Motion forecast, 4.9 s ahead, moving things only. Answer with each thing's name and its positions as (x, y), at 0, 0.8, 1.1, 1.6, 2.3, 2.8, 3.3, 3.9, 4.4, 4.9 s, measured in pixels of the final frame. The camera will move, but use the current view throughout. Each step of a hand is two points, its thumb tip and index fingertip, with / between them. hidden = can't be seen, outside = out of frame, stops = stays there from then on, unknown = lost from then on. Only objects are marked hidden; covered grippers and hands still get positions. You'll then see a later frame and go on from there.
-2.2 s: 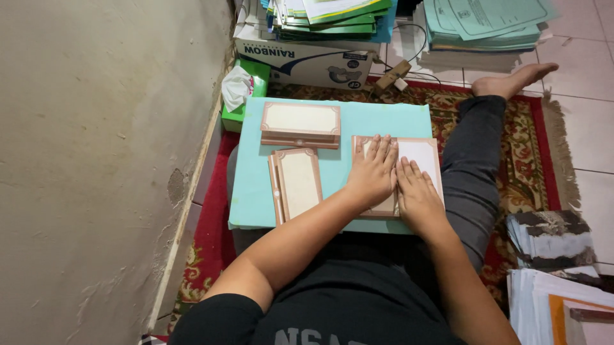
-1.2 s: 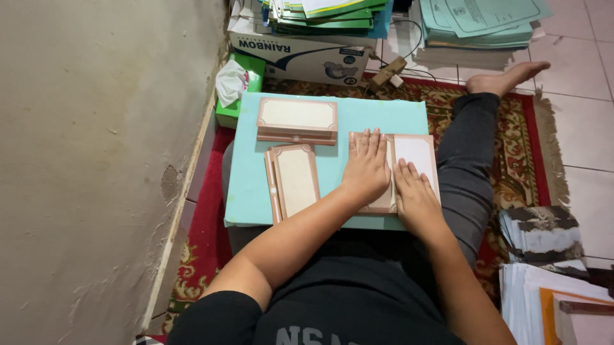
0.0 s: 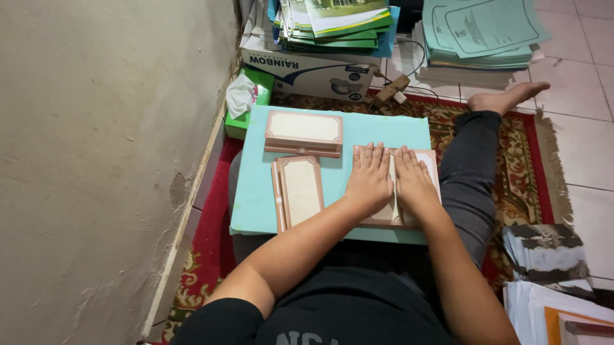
right hand: (401, 179)/(396, 152) (400, 203)/(391, 176) (401, 200)/(395, 172) (399, 218)/(399, 194) (391, 227)/(400, 203) (398, 176)/(397, 150) (404, 222)/(403, 192) (402, 195)/(399, 170) (403, 208)/(399, 179) (401, 180)/(398, 153)

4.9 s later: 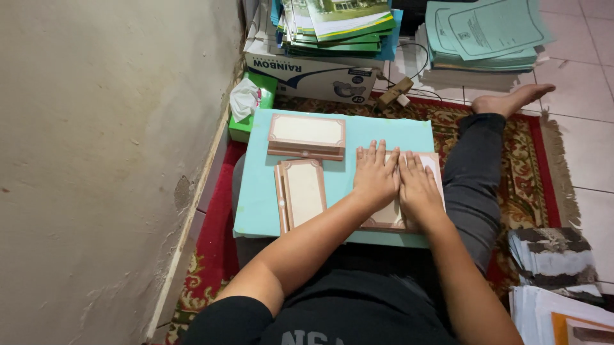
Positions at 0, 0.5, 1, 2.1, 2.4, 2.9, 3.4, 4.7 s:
brown-bordered invitation card: (381, 190) (380, 189) (378, 190) (303, 198) stops
brown-bordered invitation card: hidden hidden (399, 197) (399, 197) (399, 197) (399, 197) (392, 198) (387, 198)
left hand: (396, 171)/(397, 151) (400, 199)/(407, 178) (385, 242)/(403, 212) (393, 212)/(398, 194) (396, 207)/(404, 181) (405, 216)/(406, 181) stops
right hand: (403, 184)/(400, 158) (406, 222)/(403, 192) (418, 198)/(408, 191) (402, 204)/(404, 189) (403, 208)/(404, 190) (417, 204)/(441, 186) (427, 202)/(445, 183) (438, 197)/(439, 177)

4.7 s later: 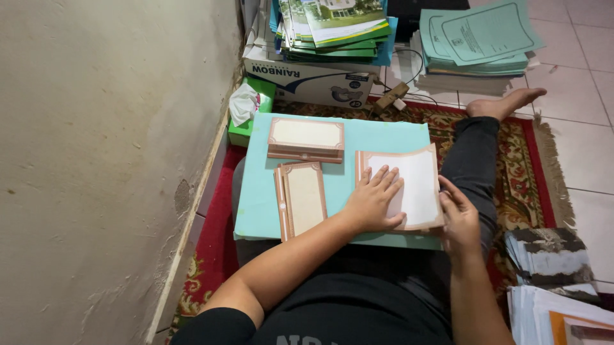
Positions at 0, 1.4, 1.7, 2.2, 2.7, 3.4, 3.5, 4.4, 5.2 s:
brown-bordered invitation card: (399, 189) (412, 164) (409, 174) (396, 183) (389, 187) (382, 199) (382, 198) (379, 195) (383, 193)
left hand: (404, 217)/(402, 182) (400, 220)/(402, 176) (368, 176)/(379, 148) (401, 182)/(408, 160) (400, 177)/(403, 155) (395, 178)/(395, 157) (394, 177)/(395, 156) (392, 178)/(389, 156) (393, 177)/(389, 156)
right hand: (439, 196)/(439, 177) (426, 202)/(402, 194) (388, 229)/(393, 203) (391, 235)/(389, 206) (408, 220)/(401, 191) (403, 185)/(398, 158) (404, 190)/(399, 162) (407, 213)/(402, 184) (403, 192)/(393, 164)

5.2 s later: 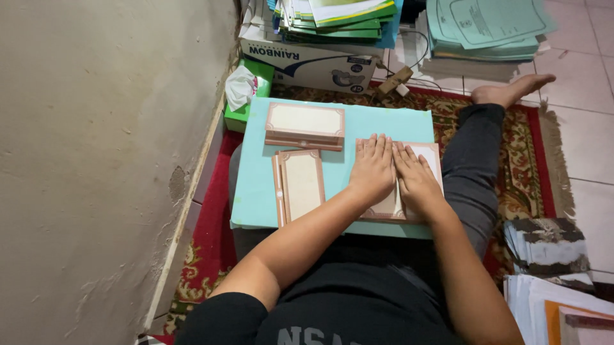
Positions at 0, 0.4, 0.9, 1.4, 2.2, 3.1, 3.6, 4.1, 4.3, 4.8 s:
brown-bordered invitation card: (381, 179) (380, 179) (379, 179) (380, 179) (380, 179) (380, 180) (379, 177) (378, 173) (377, 173) (324, 185)
left hand: (392, 164)/(389, 141) (391, 166)/(389, 141) (393, 165)/(396, 143) (396, 162)/(398, 142) (401, 158)/(402, 140) (401, 157)/(398, 139) (397, 228)/(406, 192) (392, 221)/(398, 201) (393, 213)/(397, 195) (333, 216)/(345, 195)
right hand: (402, 179)/(393, 149) (407, 197)/(396, 169) (403, 178)/(400, 150) (405, 207)/(401, 176) (407, 218)/(404, 187) (405, 218)/(403, 186) (415, 192)/(410, 184) (412, 187)/(405, 181) (406, 188)/(408, 174) (390, 266)/(389, 268)

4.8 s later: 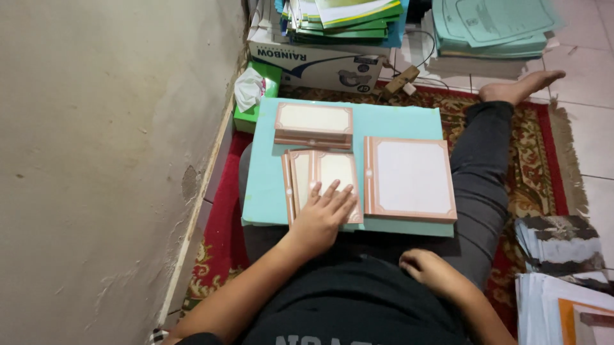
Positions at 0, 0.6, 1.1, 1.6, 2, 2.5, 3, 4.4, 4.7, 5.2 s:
teal lap board: (349, 164) (349, 164) (349, 164) (349, 164) (349, 164) (349, 164) (346, 168) (355, 183) (356, 178) (351, 170)
brown-bordered invitation card: (410, 178) (410, 178) (410, 178) (410, 178) (410, 178) (410, 178) (405, 180) (419, 203) (419, 199) (408, 181)
stack of unfolded invitation sheets: (410, 180) (410, 180) (410, 180) (410, 180) (410, 180) (410, 180) (406, 183) (420, 205) (419, 201) (408, 183)
left hand: (345, 217)/(357, 196) (342, 224)/(341, 191) (341, 248)/(356, 228) (378, 256)/(366, 251) (365, 256)/(352, 252) (349, 227)/(332, 232) (274, 169)/(254, 167) (271, 184)/(251, 168) (279, 182)/(258, 167) (276, 175)/(257, 164)
right hand: (401, 266)/(400, 268) (372, 237)/(367, 226) (401, 288)/(389, 288) (421, 217)/(411, 219) (413, 233)/(413, 242) (458, 182)/(461, 174) (438, 179)/(437, 170) (454, 204)/(457, 193) (452, 201)/(456, 190) (439, 181)/(441, 172)

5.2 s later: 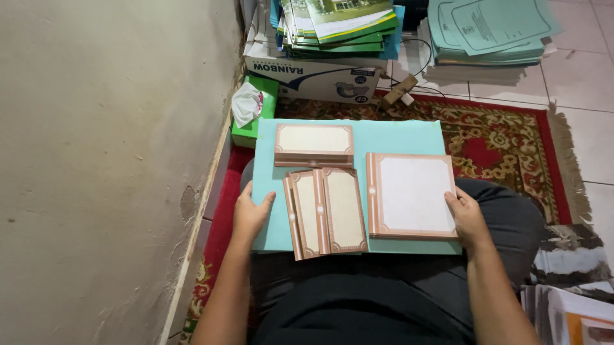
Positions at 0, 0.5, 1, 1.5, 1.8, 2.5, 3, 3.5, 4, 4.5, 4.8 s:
left hand: (275, 192)/(256, 180) (277, 193)/(256, 180) (384, 332)/(369, 306) (427, 242)/(422, 235) (428, 221)/(432, 194) (417, 221)/(421, 194) (421, 223)/(421, 192) (432, 236)/(419, 193) (431, 235)/(420, 194) (421, 230)/(417, 194) (423, 229)/(423, 196)
right hand: (443, 192)/(444, 182) (444, 192)/(445, 180) (447, 191)/(450, 177) (444, 188)/(453, 174) (448, 191)/(456, 174) (455, 191)/(459, 173) (461, 189)/(460, 174) (468, 197)/(465, 187) (461, 206)/(463, 193) (460, 198)/(460, 186) (457, 200)/(460, 189)

